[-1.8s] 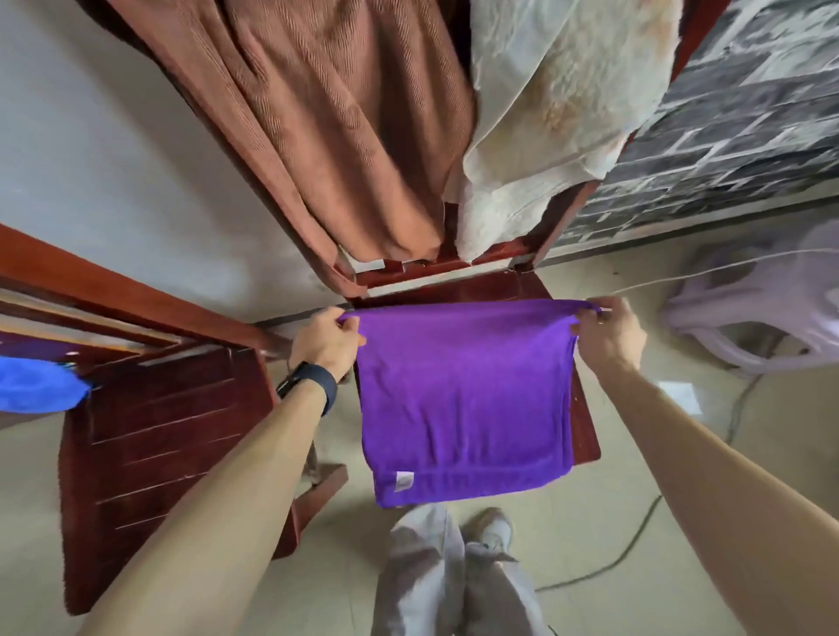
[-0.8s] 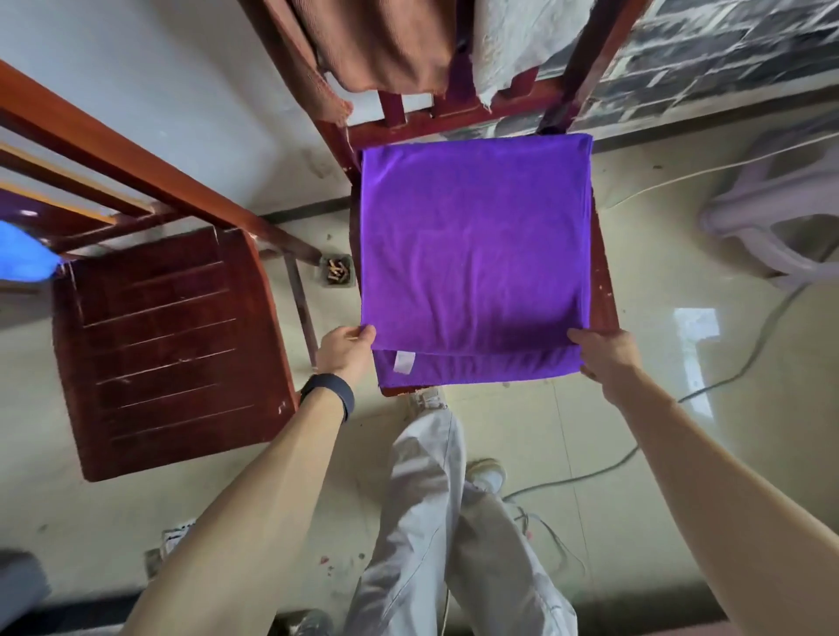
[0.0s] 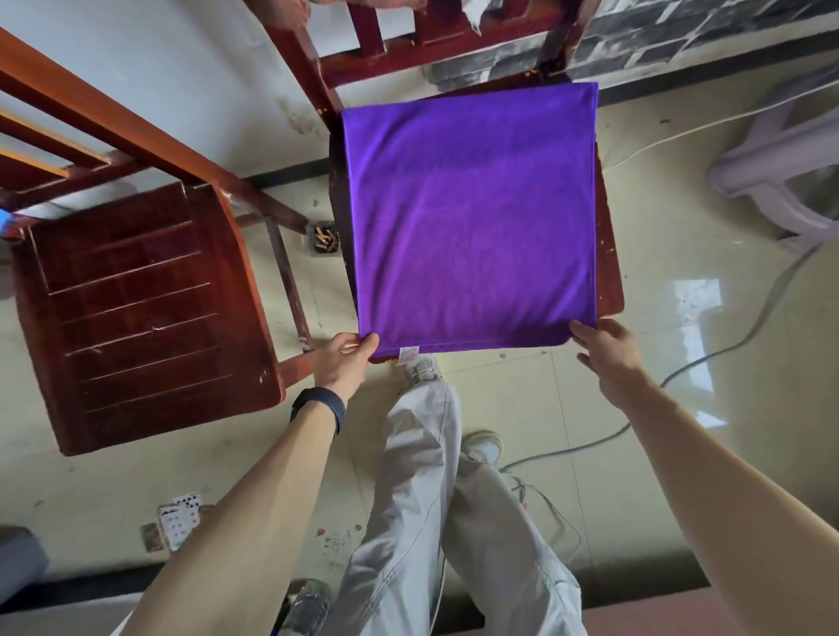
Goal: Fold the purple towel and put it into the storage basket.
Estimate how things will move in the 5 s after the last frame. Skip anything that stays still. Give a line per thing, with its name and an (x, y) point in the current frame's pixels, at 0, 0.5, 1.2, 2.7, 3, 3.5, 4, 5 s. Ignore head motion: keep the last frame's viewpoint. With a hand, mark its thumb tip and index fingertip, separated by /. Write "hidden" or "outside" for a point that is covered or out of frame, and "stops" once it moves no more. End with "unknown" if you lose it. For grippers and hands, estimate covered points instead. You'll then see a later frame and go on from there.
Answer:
purple towel: (473, 220) (473, 224) (474, 228) (654, 426) (558, 314) outside (480, 288) (470, 273)
left hand: (377, 333)/(370, 346) (383, 346)/(374, 356) (373, 347)/(370, 349) (43, 340)/(58, 281) (111, 57)/(132, 67) outside (323, 355)/(325, 354) (358, 207)/(357, 209)
right hand: (570, 326)/(577, 329) (579, 332)/(582, 337) (583, 341)/(589, 341) outside outside outside (651, 388)/(643, 376) (599, 230)/(600, 229)

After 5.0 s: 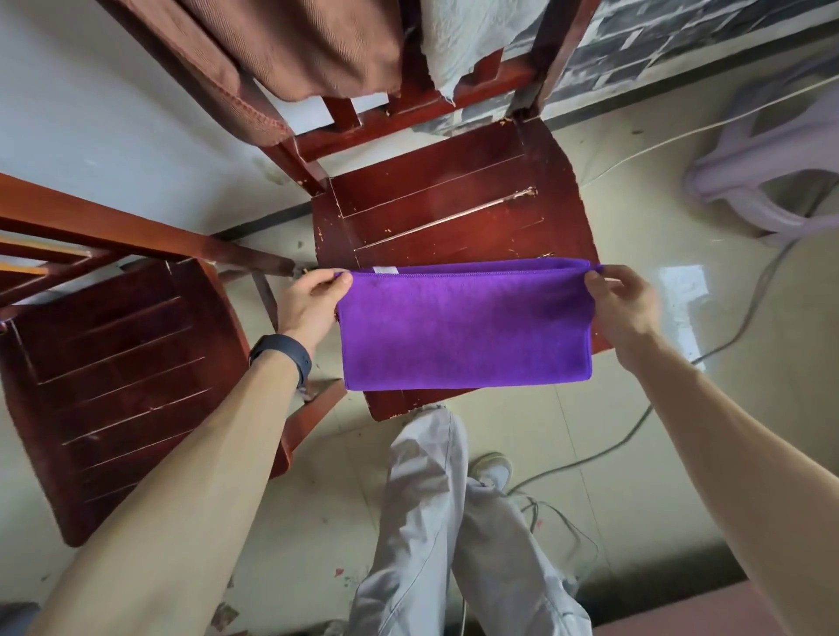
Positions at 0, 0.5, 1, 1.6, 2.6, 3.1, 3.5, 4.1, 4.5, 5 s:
purple towel: (467, 325) (465, 322) (466, 322) (466, 319) (485, 265) (490, 308) (493, 388) (489, 318) (488, 312) (490, 309)
left hand: (348, 273)/(347, 273) (346, 269)/(348, 269) (347, 280)/(345, 263) (418, 326)/(398, 281) (445, 378)/(428, 378) (434, 415)/(415, 415) (435, 495)/(439, 469) (437, 261)/(433, 275) (438, 246)/(428, 253) (460, 284)/(449, 263)
right hand: (589, 272)/(590, 271) (581, 265)/(583, 262) (586, 270)/(591, 264) (512, 314)/(537, 269) (544, 369)/(553, 373) (550, 417)/(559, 414) (557, 514)/(549, 483) (561, 282)/(557, 291) (557, 262)/(555, 274) (541, 288)/(563, 285)

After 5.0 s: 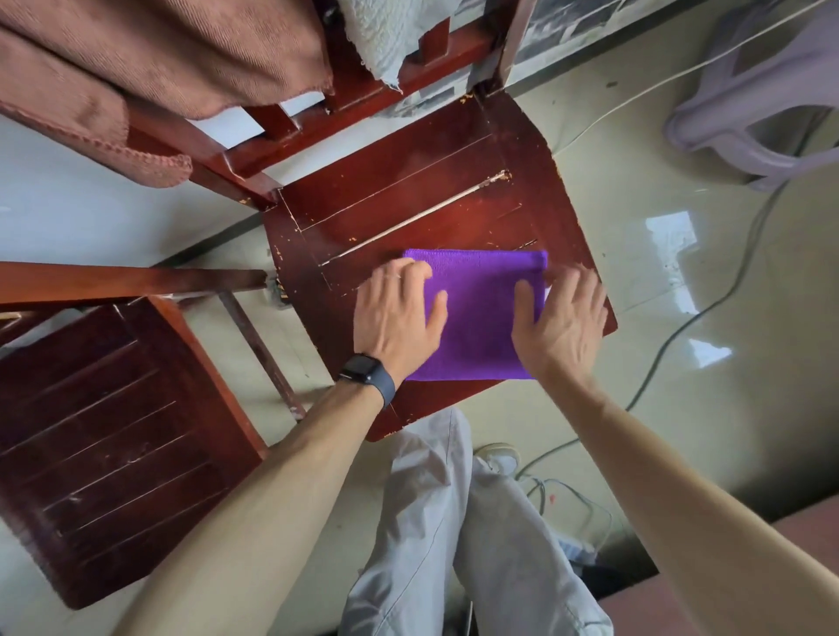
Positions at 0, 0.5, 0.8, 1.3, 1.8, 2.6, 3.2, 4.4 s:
purple towel: (475, 315) (473, 311) (475, 315) (474, 316) (507, 331) hidden hidden outside
left hand: (438, 292)/(423, 270) (454, 317)/(447, 261) (417, 299)/(398, 257) (412, 304)/(407, 297) (429, 307)/(437, 289) unknown
right hand: (527, 285)/(551, 277) (481, 306)/(517, 261) (525, 305)/(574, 278) (519, 313)/(527, 310) (564, 338)/(564, 302) unknown

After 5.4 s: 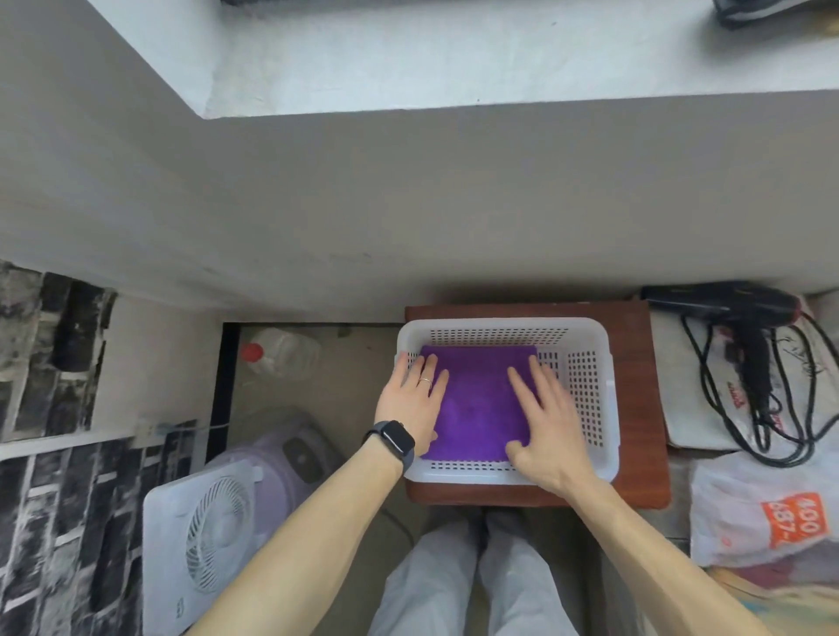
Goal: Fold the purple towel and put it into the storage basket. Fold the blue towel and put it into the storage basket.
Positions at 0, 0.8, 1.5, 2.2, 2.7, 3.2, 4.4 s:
left hand: (435, 430)/(442, 363) (435, 432)/(436, 393) outside unknown
right hand: (510, 441)/(514, 367) (536, 439)/(512, 384) outside unknown

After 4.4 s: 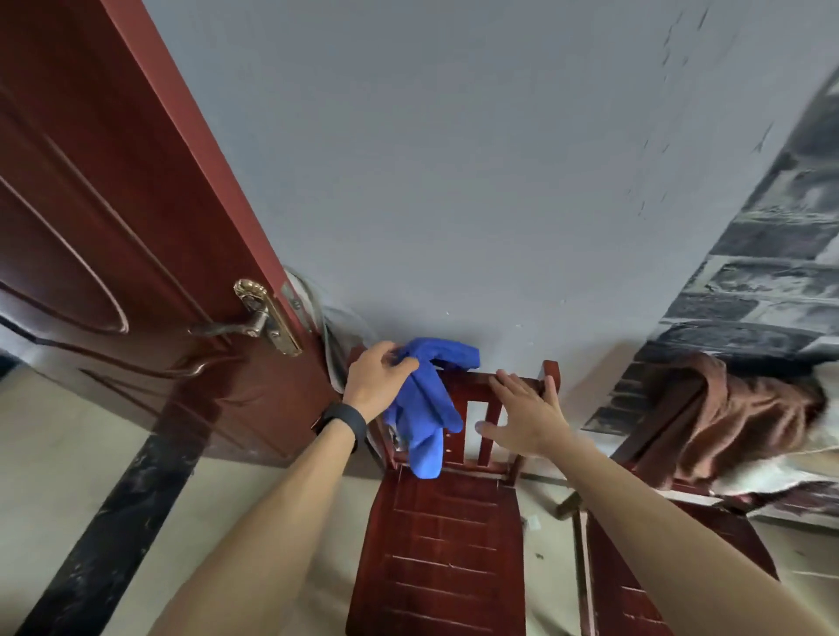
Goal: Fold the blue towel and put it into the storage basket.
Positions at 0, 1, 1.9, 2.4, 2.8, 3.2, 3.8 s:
blue towel: (425, 397) (491, 493) (515, 576) (474, 513) (469, 506) (500, 538) (485, 512)
left hand: (418, 362)/(411, 358) (427, 585)/(428, 585) outside (384, 524)/(398, 489) (406, 563)/(414, 497) (431, 625)/(437, 578) (362, 581)/(406, 527)
right hand: (475, 418)/(489, 370) (550, 574)/(521, 573) outside outside outside outside/(653, 617) (618, 583)/(599, 589)

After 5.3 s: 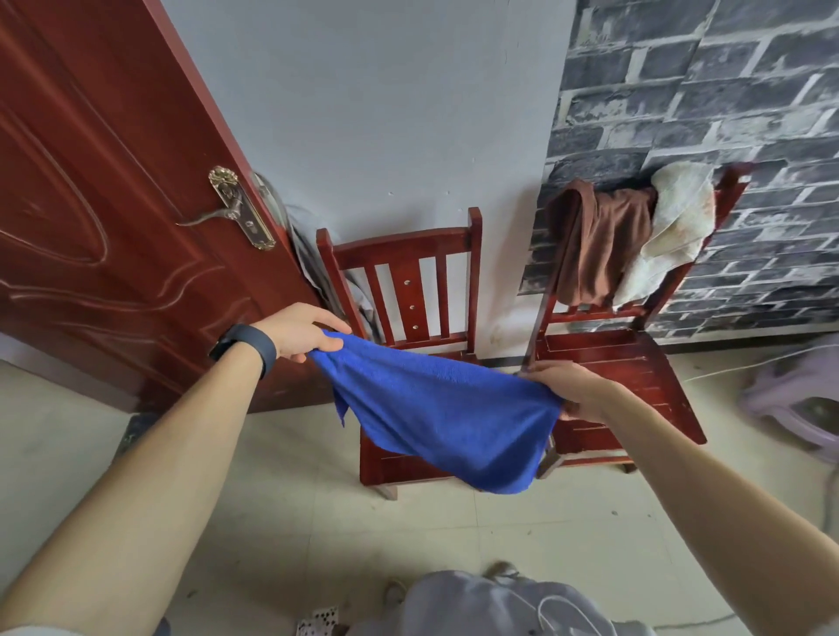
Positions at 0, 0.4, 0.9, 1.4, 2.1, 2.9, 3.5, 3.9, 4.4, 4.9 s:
blue towel: (448, 413) (458, 350) (456, 342) (449, 414) (432, 419) (434, 398) stops
left hand: (342, 340)/(352, 332) (365, 335)/(368, 311) (351, 303)/(357, 297) (354, 414)/(362, 402) (358, 392)/(347, 402) (386, 425)/(376, 424) (387, 447)/(381, 451) (382, 433)/(379, 440) (389, 448)/(382, 456) (383, 437)/(375, 445)
right hand: (525, 382)/(525, 391) (579, 311)/(579, 316) (575, 281)/(588, 277) (555, 406)/(547, 397) (508, 378)/(507, 380) (492, 419)/(500, 416) (494, 439)/(499, 445) (503, 425)/(507, 426) (498, 439)/(505, 440) (500, 432)/(503, 436)

